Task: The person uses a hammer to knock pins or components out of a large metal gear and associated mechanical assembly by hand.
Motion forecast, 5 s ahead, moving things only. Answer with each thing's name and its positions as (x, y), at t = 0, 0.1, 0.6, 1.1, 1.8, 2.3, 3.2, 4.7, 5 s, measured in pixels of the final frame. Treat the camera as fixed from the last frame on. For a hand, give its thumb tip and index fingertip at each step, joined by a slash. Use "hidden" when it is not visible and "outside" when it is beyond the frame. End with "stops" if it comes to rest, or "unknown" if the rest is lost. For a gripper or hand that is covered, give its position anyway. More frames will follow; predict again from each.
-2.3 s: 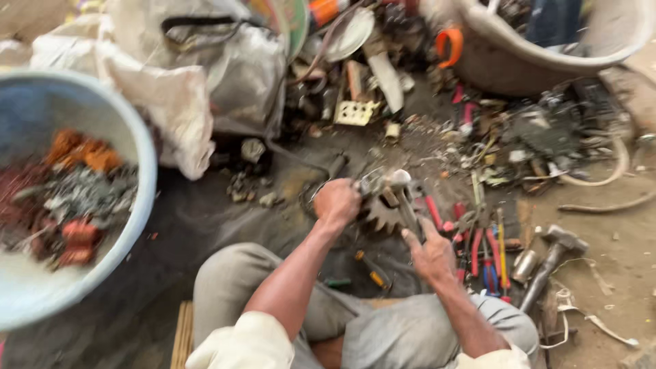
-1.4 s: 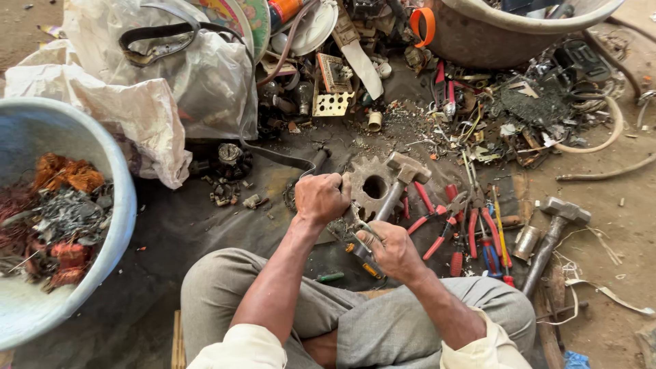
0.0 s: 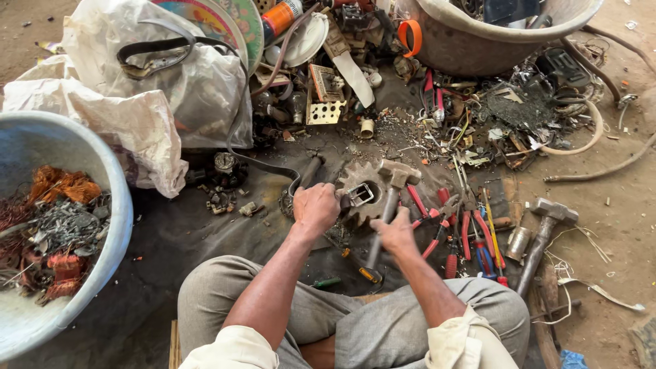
small steel-handled hammer: (391, 203) (399, 199) (384, 195) (422, 206) (371, 204) (375, 200) (412, 205) (414, 174) (414, 174)
metal belt buckle: (359, 196) (361, 195) (356, 195) (358, 194) (346, 195) (346, 190) (359, 197) (359, 214) (359, 215)
left hand: (341, 190)/(332, 197) (342, 197)/(329, 200) (330, 193)/(331, 201) (334, 190)/(333, 201) (329, 199)/(333, 201) (332, 196)/(333, 201) (347, 192)/(338, 202) (354, 207)/(355, 201) (356, 205)/(361, 213)
right hand: (373, 219)/(396, 206) (388, 220)/(395, 215) (385, 218)/(399, 192) (406, 223)/(415, 207) (386, 229)/(387, 201) (389, 225)/(393, 199) (405, 215)/(411, 217) (361, 223)/(353, 220) (359, 221)/(352, 228)

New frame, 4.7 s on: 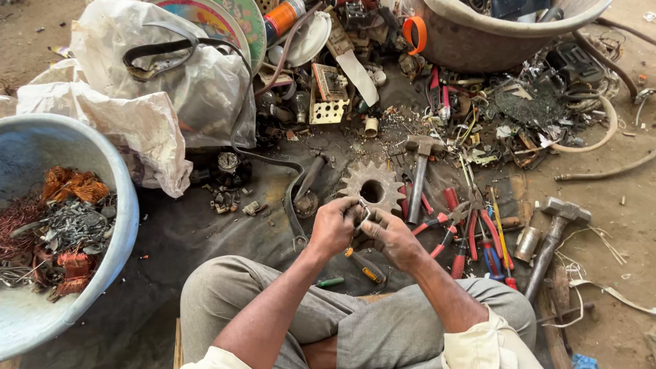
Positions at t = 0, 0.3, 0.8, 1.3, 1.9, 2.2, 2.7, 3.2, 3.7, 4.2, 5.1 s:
metal belt buckle: (363, 214) (363, 215) (364, 221) (358, 213) (359, 225) (355, 225) (357, 222) (350, 225) (357, 222) (356, 229) (355, 217)
left hand: (358, 207)/(359, 201) (360, 205)/(366, 213) (354, 214)/(358, 212) (351, 202)/(353, 210) (364, 201)/(348, 217) (358, 201)/(345, 216) (354, 200)/(353, 220) (349, 208)/(350, 223) (355, 200)/(347, 212) (354, 198)/(344, 215) (356, 200)/(356, 213)
right hand: (365, 223)/(356, 220) (362, 222)/(356, 229) (355, 230)/(362, 238) (361, 219)/(353, 227) (357, 226)/(360, 237) (353, 230)/(356, 242) (364, 233)/(357, 230) (371, 227)/(361, 219) (367, 229)/(363, 225) (359, 237)/(360, 248) (364, 216)/(358, 211)

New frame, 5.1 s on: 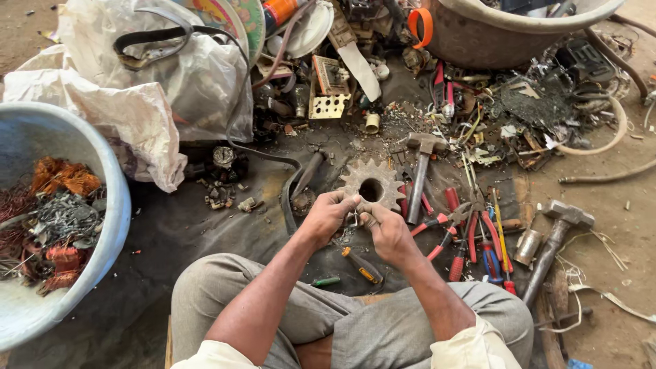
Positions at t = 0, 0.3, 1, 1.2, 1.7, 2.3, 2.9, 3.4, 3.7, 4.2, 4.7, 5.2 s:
metal belt buckle: (356, 214) (352, 213) (355, 210) (355, 212) (351, 216) (357, 220) (337, 199) (350, 214) (199, 205) hidden hidden hidden
small cylindrical metal fitting: (248, 205) (248, 205) (248, 205) (248, 205) (248, 205) (248, 205) (248, 205) (248, 205) (248, 205) (248, 205) (248, 205) (294, 205)
left hand: (357, 197)/(356, 210) (346, 190)/(343, 205) (356, 193)/(354, 194) (356, 195)/(357, 195) (338, 185)/(333, 183) (347, 194)/(344, 189) (331, 190)/(337, 184) (345, 207)/(347, 210) (190, 203)/(196, 203) (252, 183)/(244, 179) (245, 181)/(241, 181) (297, 192)/(295, 188)
right hand: (364, 213)/(359, 208) (360, 211)/(360, 212) (366, 216)/(358, 208) (362, 215)/(351, 208) (358, 217)/(356, 219) (355, 218)/(350, 230) (421, 181)/(408, 182) (365, 209)/(360, 208) (375, 201)/(369, 196) (398, 178)/(392, 178) (350, 270)/(350, 249) (353, 249)/(354, 230)

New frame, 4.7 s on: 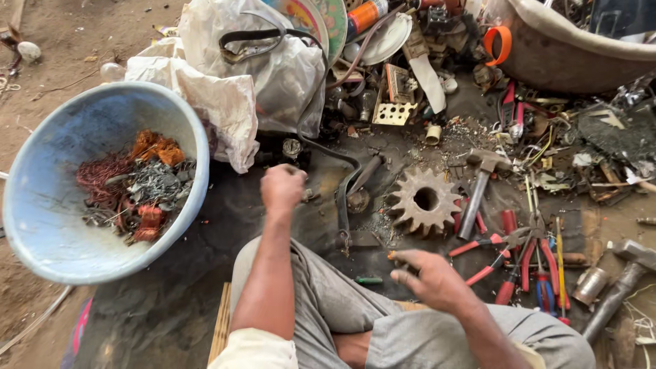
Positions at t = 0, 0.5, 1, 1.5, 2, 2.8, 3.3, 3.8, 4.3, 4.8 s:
small cylindrical metal fitting: (308, 195) (347, 201) (393, 215) (389, 220) (396, 215) (404, 211) (396, 204) (405, 210) (405, 209) (397, 199)
left hand: (301, 174)/(297, 174) (349, 190)/(347, 186) (386, 204)/(391, 208) (385, 202)/(381, 212) (385, 203)/(383, 211) (394, 216)/(393, 215) (386, 205)/(387, 210) (397, 202)/(395, 209) (397, 201)/(395, 209) (390, 205)/(386, 201)
right hand: (393, 272)/(395, 253) (397, 253)/(400, 235) (393, 228)/(393, 219) (395, 227)/(390, 219) (404, 216)/(396, 209) (408, 211)/(406, 202) (414, 209)/(413, 202) (404, 218)/(401, 200) (402, 217)/(402, 199) (461, 210)/(476, 204)

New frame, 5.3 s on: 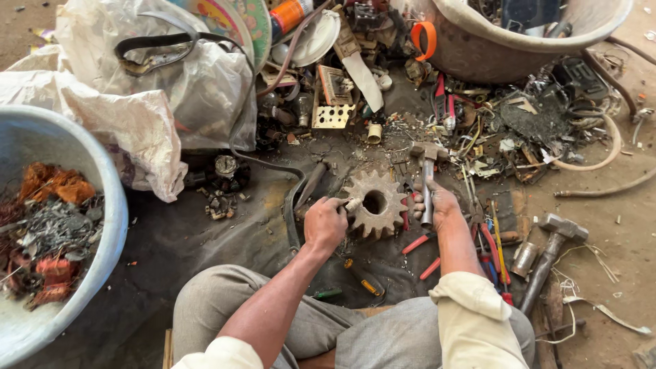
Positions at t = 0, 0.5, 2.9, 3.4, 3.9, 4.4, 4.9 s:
small steel-handled hammer: (428, 179) (397, 212) (497, 235) (575, 282) (571, 237) (432, 189) (421, 223)
left hand: (344, 207)/(342, 201) (338, 205)/(341, 185) (340, 204)/(338, 188) (340, 204)/(339, 189) (337, 204)/(338, 188) (335, 203)/(333, 184) (340, 199)/(341, 196)
right hand: (429, 175)/(416, 186) (390, 236)/(397, 236) (447, 233)/(459, 235) (434, 245)/(421, 244) (468, 256)/(449, 243) (418, 238)/(417, 235) (419, 249)/(406, 255)

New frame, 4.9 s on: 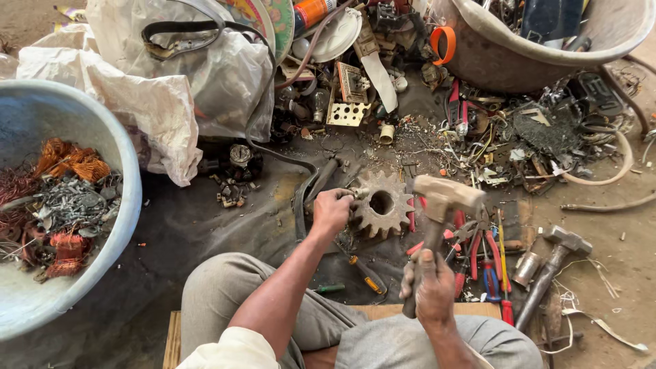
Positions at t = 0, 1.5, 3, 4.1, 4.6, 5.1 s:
small steel-handled hammer: (436, 228) (404, 217) (404, 217) (406, 212) (395, 209) (396, 206)
small cylindrical metal fitting: (360, 193) (365, 203) (376, 194) (362, 197) (362, 194) (368, 190)
left hand: (349, 197)/(351, 194) (358, 204)/(357, 197) (374, 217)/(372, 199) (357, 207)/(356, 205) (352, 207)/(358, 201) (354, 209)/(360, 207)
right hand: (429, 253)/(414, 257) (451, 144)/(456, 156) (353, 229)/(356, 214) (392, 229)/(399, 233) (388, 228)/(394, 233) (393, 235)/(403, 239)

